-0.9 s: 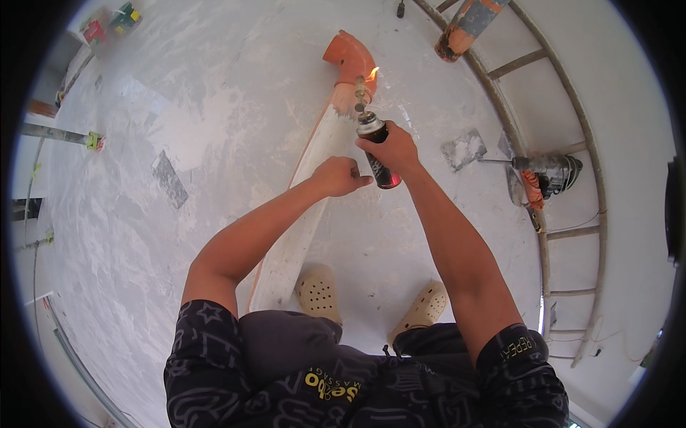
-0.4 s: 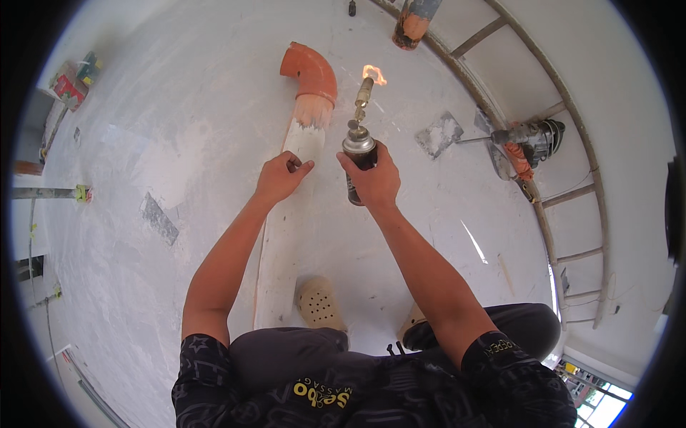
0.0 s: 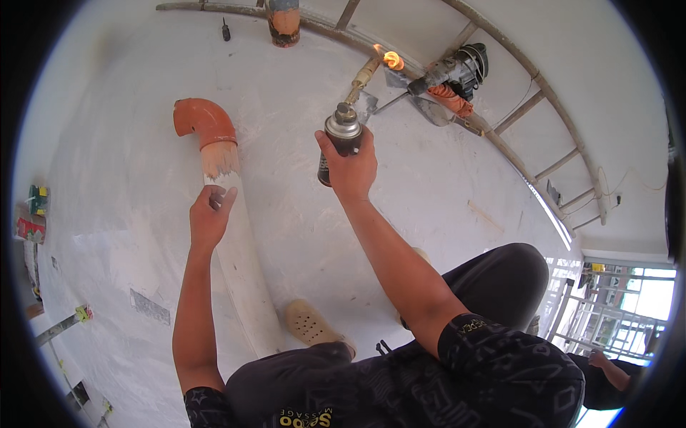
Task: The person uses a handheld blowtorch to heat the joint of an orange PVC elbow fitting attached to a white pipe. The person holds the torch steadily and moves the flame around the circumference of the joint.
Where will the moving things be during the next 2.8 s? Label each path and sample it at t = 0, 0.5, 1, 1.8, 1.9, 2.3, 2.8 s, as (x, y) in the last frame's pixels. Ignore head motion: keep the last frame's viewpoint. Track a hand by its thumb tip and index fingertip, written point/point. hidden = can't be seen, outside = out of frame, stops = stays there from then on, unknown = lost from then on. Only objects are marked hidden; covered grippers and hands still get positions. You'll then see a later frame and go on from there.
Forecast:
blowtorch with black gas canister: (343, 133) (390, 123) (237, 131) (182, 173) (179, 174) (186, 176) (194, 176)
left hand: (235, 192)/(224, 196) (365, 321)/(328, 305) (164, 226)/(156, 238) (115, 218)/(121, 202) (118, 221)/(123, 201) (124, 275)/(126, 245) (123, 284)/(122, 256)
right hand: (318, 136)/(354, 128) (363, 114)/(394, 126) (208, 140)/(250, 140) (166, 171)/(188, 176) (163, 173)/(185, 178) (170, 174)/(194, 173) (178, 173)/(205, 171)

